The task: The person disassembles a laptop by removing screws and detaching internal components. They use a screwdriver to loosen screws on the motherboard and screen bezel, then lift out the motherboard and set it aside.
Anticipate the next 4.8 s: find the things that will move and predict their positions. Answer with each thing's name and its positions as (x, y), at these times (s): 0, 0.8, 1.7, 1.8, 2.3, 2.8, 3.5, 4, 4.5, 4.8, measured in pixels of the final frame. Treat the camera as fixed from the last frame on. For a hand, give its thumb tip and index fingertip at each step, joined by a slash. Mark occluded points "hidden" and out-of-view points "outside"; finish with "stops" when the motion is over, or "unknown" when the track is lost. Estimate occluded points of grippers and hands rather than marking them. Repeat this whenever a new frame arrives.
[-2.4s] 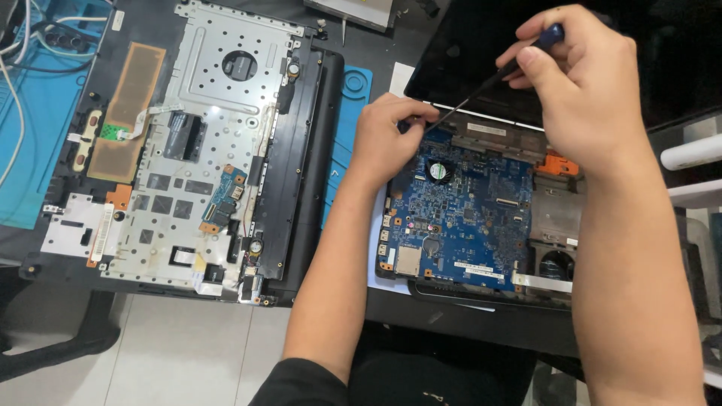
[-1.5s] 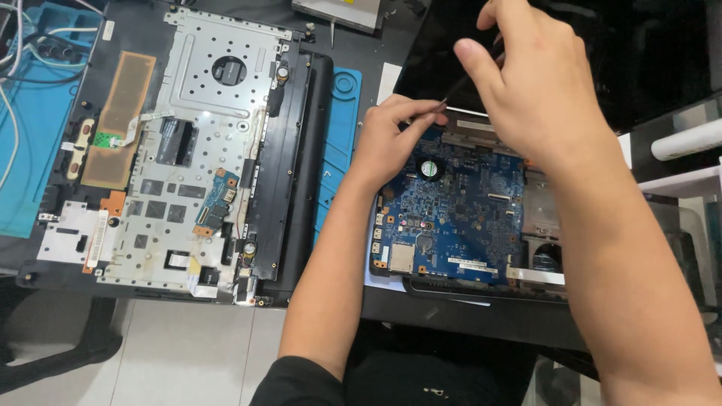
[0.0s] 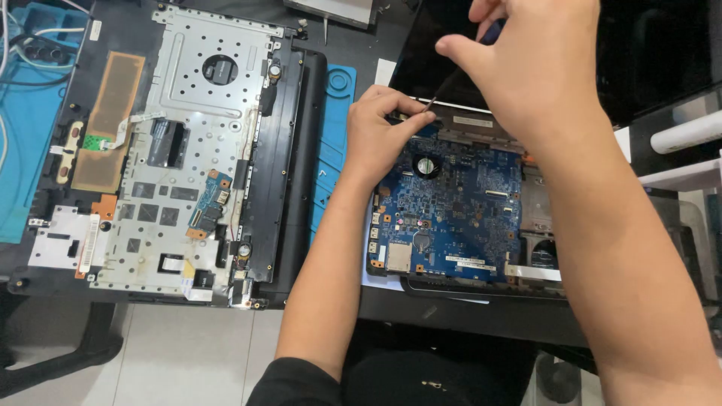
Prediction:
blue-handled screwdriver: (460, 70) (457, 53) (452, 68) (451, 68) (457, 55) (459, 71) (514, 57) outside (527, 193) (538, 187)
blue motherboard: (447, 210) (447, 210) (447, 210) (447, 210) (447, 210) (447, 210) (447, 210) (447, 210) (440, 200) (443, 195)
left hand: (427, 116)/(421, 105) (431, 112)/(434, 97) (431, 115)/(412, 115) (430, 113)/(414, 112) (430, 111)/(420, 104) (432, 113)/(425, 104) (389, 98)/(403, 77) (446, 120)/(437, 117) (364, 173)/(347, 185) (367, 190)/(364, 184)
right hand: (448, 44)/(480, 24) (445, 45)/(459, 18) (449, 37)/(476, 28) (449, 31)/(480, 21) (437, 35)/(458, 17) (447, 33)/(474, 26) (551, 40)/(557, 33) outside (505, 188)/(520, 190) (510, 185)/(520, 191)

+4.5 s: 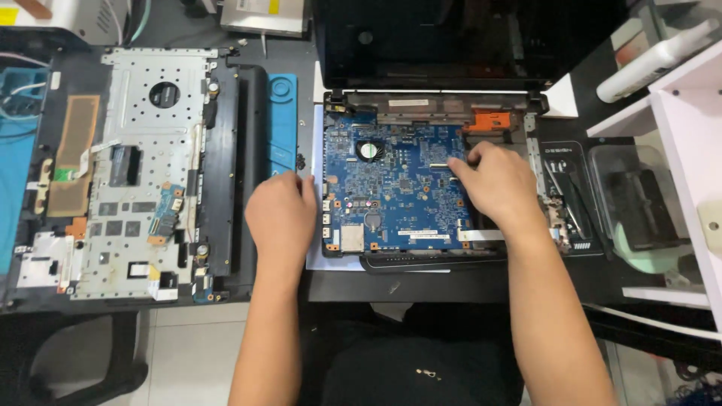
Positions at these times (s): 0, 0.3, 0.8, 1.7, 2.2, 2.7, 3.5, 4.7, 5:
blue-handled screwdriver: (474, 165) (486, 157) (494, 143) (536, 225) (558, 268) (558, 264) (352, 243) (286, 179) (330, 178)
blue motherboard: (395, 187) (401, 183) (408, 180) (443, 267) (463, 297) (470, 294) (217, 193) (171, 160) (149, 167)
left hand: (310, 173)/(297, 188) (314, 189)/(311, 183) (320, 190)/(318, 181) (346, 280)/(339, 249) (374, 315)/(362, 283) (349, 273)/(355, 247) (359, 276)/(354, 253) (367, 281)/(360, 258) (360, 277)/(356, 256)
right hand: (450, 164)/(468, 163) (459, 160)/(472, 165) (475, 144)/(472, 148) (527, 225)/(513, 219) (541, 265)/(530, 257) (540, 262)/(530, 252) (297, 123)/(290, 128) (238, 118)/(255, 104) (324, 112)/(323, 81)

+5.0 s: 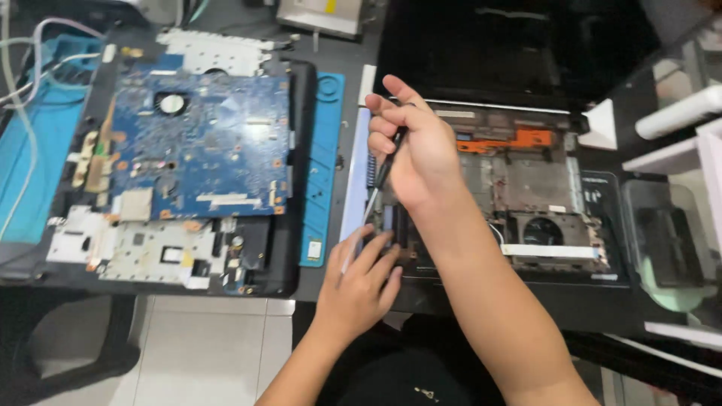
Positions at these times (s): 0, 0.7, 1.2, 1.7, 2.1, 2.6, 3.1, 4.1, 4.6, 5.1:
blue-handled screwdriver: (384, 171) (538, 276) (537, 279) (578, 293) outside (679, 115) (676, 111) (666, 86) (681, 93) (678, 97)
left hand: (398, 273)/(397, 251) (423, 249)/(420, 230) outside outside outside outside outside stops
right hand: (393, 107)/(392, 79) (520, 263)/(529, 248) (518, 260)/(534, 244) (549, 279)/(568, 255) outside outside/(716, 104) outside/(718, 92) (692, 73)/(701, 71) (717, 84)/outside (704, 77)/outside

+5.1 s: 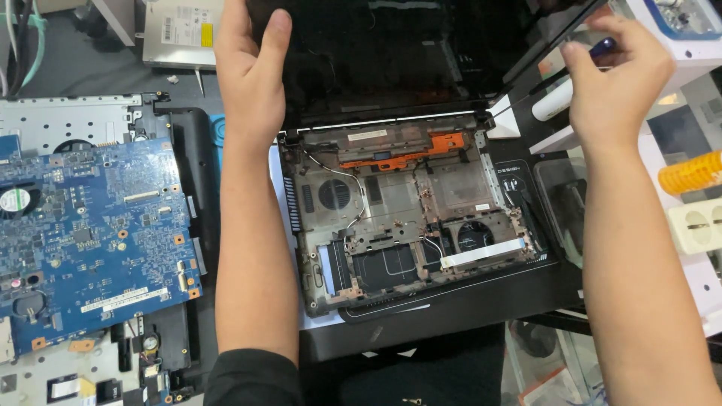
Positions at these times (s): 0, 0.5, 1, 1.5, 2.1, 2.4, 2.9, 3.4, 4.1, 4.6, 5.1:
blue-handled screwdriver: (557, 77) (556, 74) (556, 73) (553, 74) (587, 67) (564, 100) (563, 146) (556, 145) (562, 118) (563, 99) (569, 91)
right hand: (574, 55)/(588, 35) (577, 48)/(589, 40) (582, 56)/(603, 24) (568, 58)/(594, 22) (600, 58)/(628, 18) (583, 78)/(605, 48) (582, 145)/(608, 151) (576, 143)/(602, 149) (582, 111)/(608, 109) (579, 84)/(610, 63) (590, 76)/(622, 52)

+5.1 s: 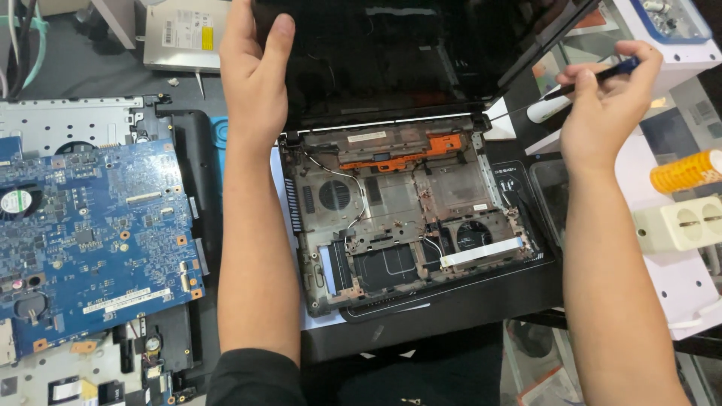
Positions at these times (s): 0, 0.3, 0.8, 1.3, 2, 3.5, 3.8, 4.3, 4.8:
blue-handled screwdriver: (563, 90) (560, 89) (559, 83) (560, 86) (541, 74) (568, 89) (570, 86) (566, 81) (560, 85)
right hand: (582, 76)/(614, 52) (576, 72)/(604, 50) (586, 57)/(597, 48) (581, 63)/(606, 32) (565, 60)/(559, 48) (607, 84)/(628, 47) (607, 80)/(628, 45) (603, 71)/(624, 40) (590, 75)/(610, 46)

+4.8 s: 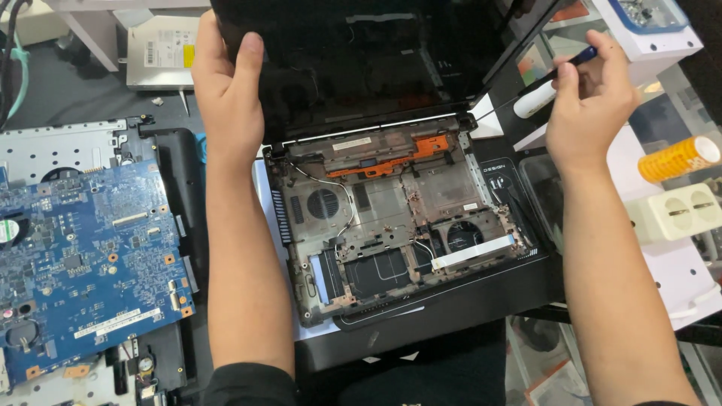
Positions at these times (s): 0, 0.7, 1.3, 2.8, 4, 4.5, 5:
blue-handled screwdriver: (539, 82) (536, 78) (534, 75) (534, 78) (515, 75) (532, 76) (520, 74)
right hand: (568, 71)/(585, 41) (558, 61)/(567, 34) (558, 54)/(569, 28) (558, 55)/(565, 31) (524, 59)/(534, 58) (546, 47)/(550, 51) (527, 56)/(530, 55)

